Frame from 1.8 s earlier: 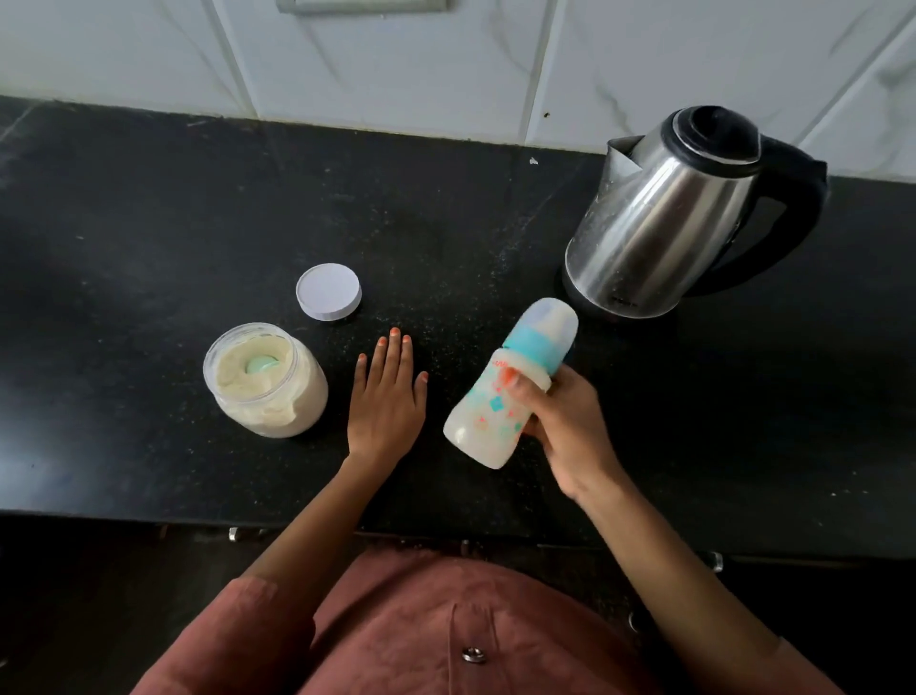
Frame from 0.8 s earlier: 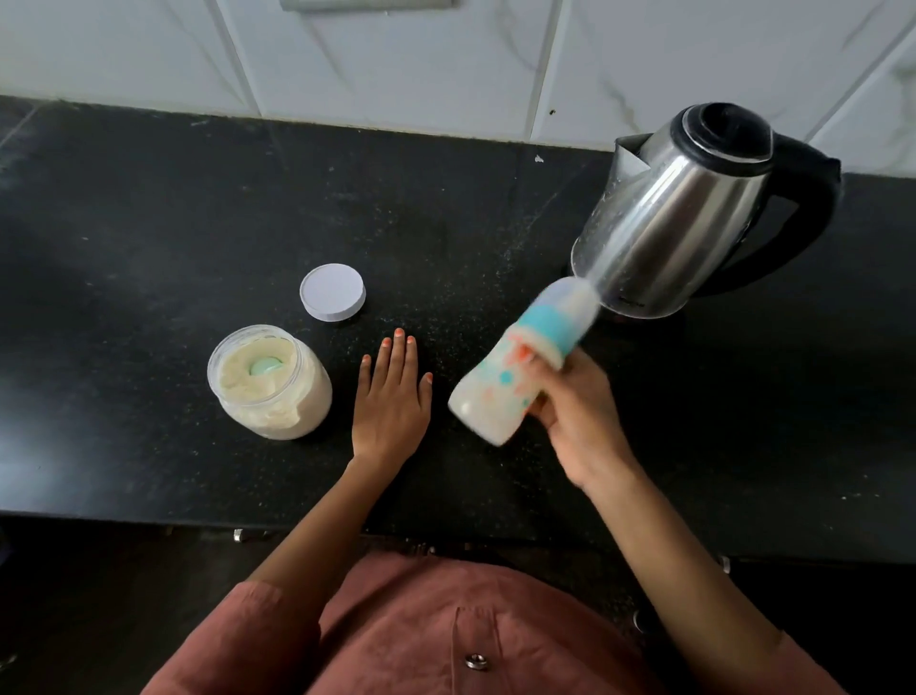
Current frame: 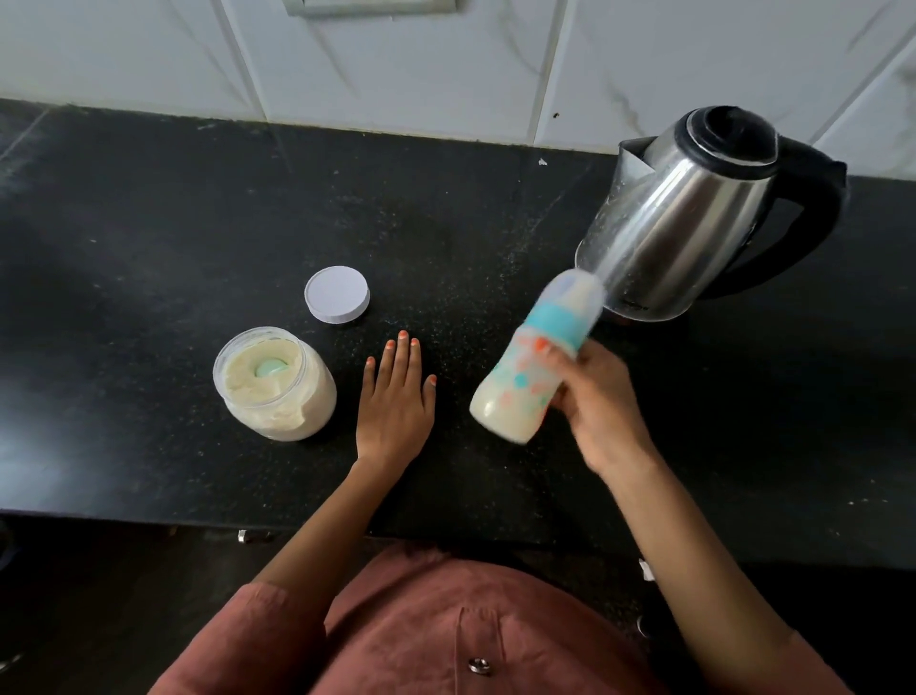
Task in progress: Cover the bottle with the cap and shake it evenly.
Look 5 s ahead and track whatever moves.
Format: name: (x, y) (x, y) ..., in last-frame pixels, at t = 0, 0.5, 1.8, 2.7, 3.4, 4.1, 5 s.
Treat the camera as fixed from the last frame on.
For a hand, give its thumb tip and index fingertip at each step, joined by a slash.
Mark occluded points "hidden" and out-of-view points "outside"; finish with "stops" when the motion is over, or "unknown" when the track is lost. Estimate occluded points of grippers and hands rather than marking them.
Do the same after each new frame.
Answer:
baby bottle with teal collar and clear cap: (540, 355) (575, 337) (582, 319) (527, 372) (529, 369) (524, 378) (602, 323)
right hand: (542, 341)/(532, 325) (592, 312)/(569, 305) (581, 304)/(579, 289) (513, 368)/(524, 342) (527, 356)/(526, 337) (521, 371)/(518, 351) (602, 308)/(599, 289)

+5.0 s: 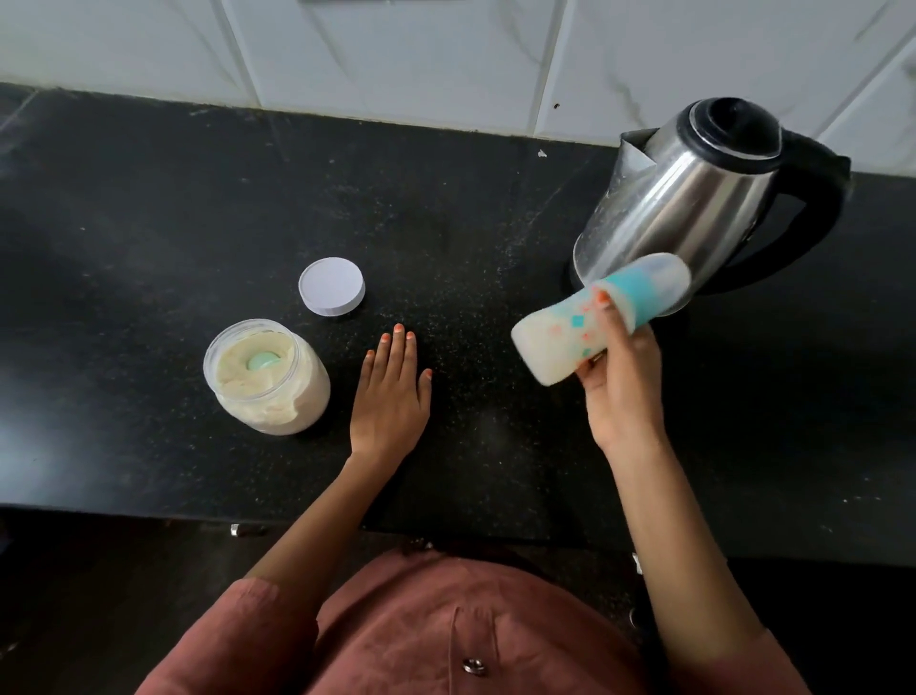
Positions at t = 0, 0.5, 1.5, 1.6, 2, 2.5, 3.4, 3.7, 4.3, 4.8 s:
baby bottle with teal collar and clear cap: (600, 318) (534, 367) (534, 358) (542, 355) (572, 342) (564, 345) (565, 341) (527, 366) (531, 353) (540, 357)
right hand: (600, 302)/(598, 284) (517, 363)/(527, 336) (512, 352)/(530, 322) (526, 347)/(538, 321) (574, 324)/(574, 305) (567, 326)/(563, 309) (570, 319)/(567, 309) (524, 354)/(525, 334) (527, 343)/(526, 324) (542, 344)/(537, 325)

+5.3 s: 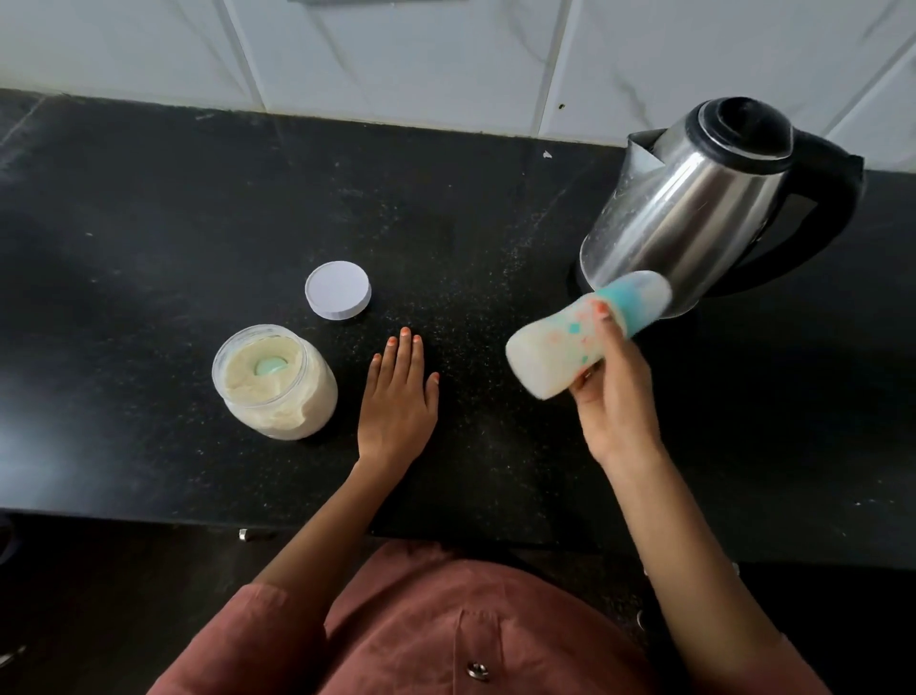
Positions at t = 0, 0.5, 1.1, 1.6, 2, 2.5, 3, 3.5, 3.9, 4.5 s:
baby bottle with teal collar and clear cap: (587, 334) (534, 383) (564, 340) (559, 362) (564, 350) (590, 332) (522, 381) (604, 323) (606, 318) (579, 345)
right hand: (596, 311)/(583, 302) (529, 375)/(528, 352) (569, 322)/(559, 308) (562, 349)/(557, 330) (557, 338)/(560, 318) (588, 323)/(592, 301) (520, 372)/(518, 350) (607, 303)/(600, 291) (605, 304)/(604, 287) (609, 324)/(571, 299)

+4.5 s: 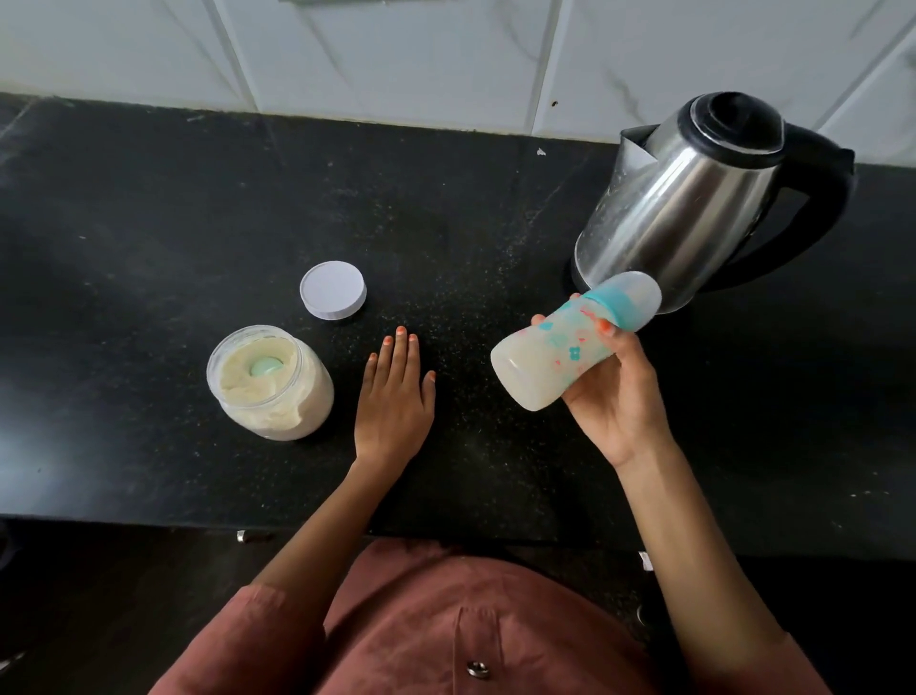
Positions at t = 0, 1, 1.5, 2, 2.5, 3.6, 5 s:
baby bottle with teal collar and clear cap: (574, 341) (577, 345) (574, 336) (565, 348) (554, 351) (599, 330) (577, 339)
right hand: (603, 320)/(566, 295) (585, 324)/(577, 310) (578, 323)/(578, 298) (570, 332)/(565, 314) (556, 335)/(555, 315) (602, 311)/(603, 294) (583, 317)/(577, 303)

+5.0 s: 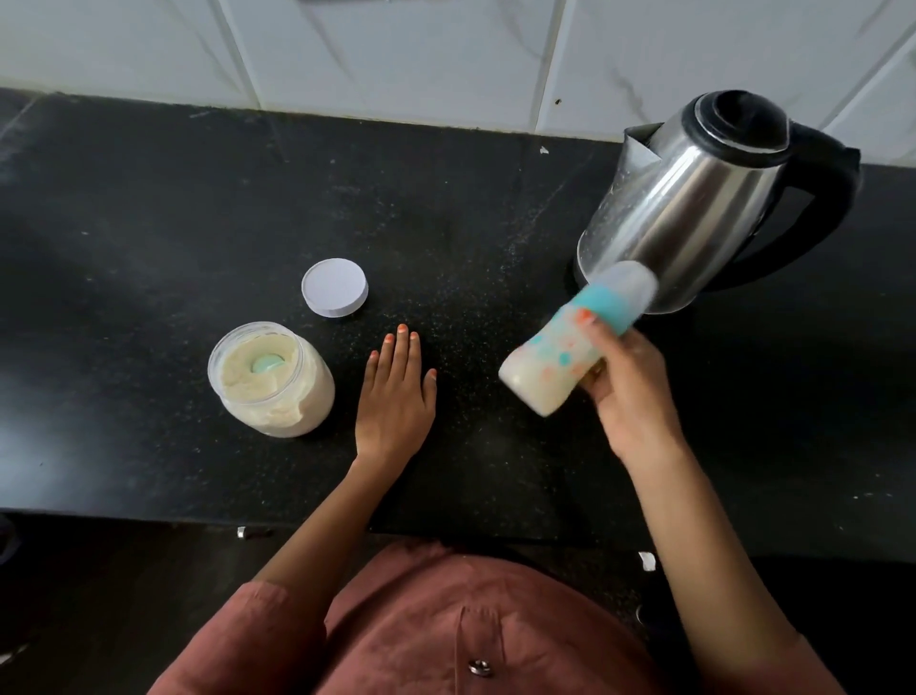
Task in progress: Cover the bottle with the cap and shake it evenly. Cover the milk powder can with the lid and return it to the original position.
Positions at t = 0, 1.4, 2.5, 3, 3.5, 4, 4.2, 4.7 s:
baby bottle with teal collar and clear cap: (578, 338) (559, 349) (511, 356) (508, 357) (512, 341) (498, 253) stops
left hand: (429, 367)/(408, 327) (429, 367)/(407, 327) (429, 368)/(410, 327) (454, 389)/(446, 338) (505, 393)/(491, 328) (496, 301)/(485, 250) (497, 291)/(483, 245) (486, 301)/(471, 251)
right hand: (584, 316)/(579, 302) (561, 333)/(560, 316) (481, 375)/(521, 319) (489, 393)/(519, 327) (500, 389)/(518, 338) (494, 297)/(504, 252) stops

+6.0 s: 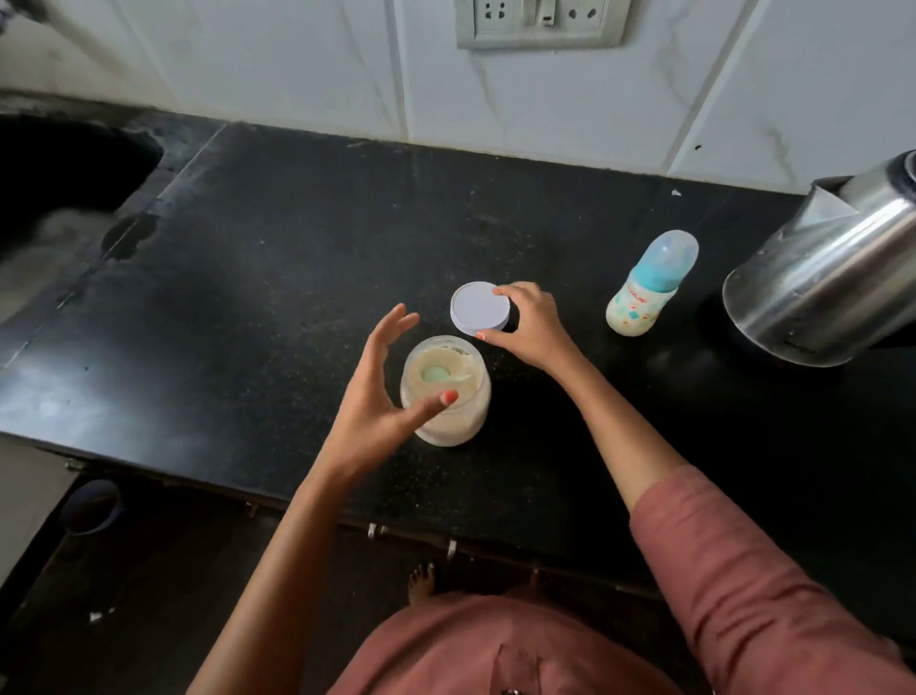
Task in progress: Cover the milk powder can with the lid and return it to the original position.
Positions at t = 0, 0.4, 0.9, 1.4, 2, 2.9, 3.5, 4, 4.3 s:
round white jar lid: (479, 308) (479, 308) (472, 323) (444, 371) stops
left hand: (461, 393)/(411, 307) (469, 431)/(434, 334) (468, 423)/(436, 338) (468, 433)/(436, 345) stops
right hand: (480, 335)/(495, 295) (463, 335)/(476, 292) (459, 360)/(461, 303) (431, 417)/(431, 342) (440, 409)/(394, 345) (395, 395)/(434, 318) (393, 402)/(421, 316) (410, 401)/(416, 325) (430, 411)/(404, 334)

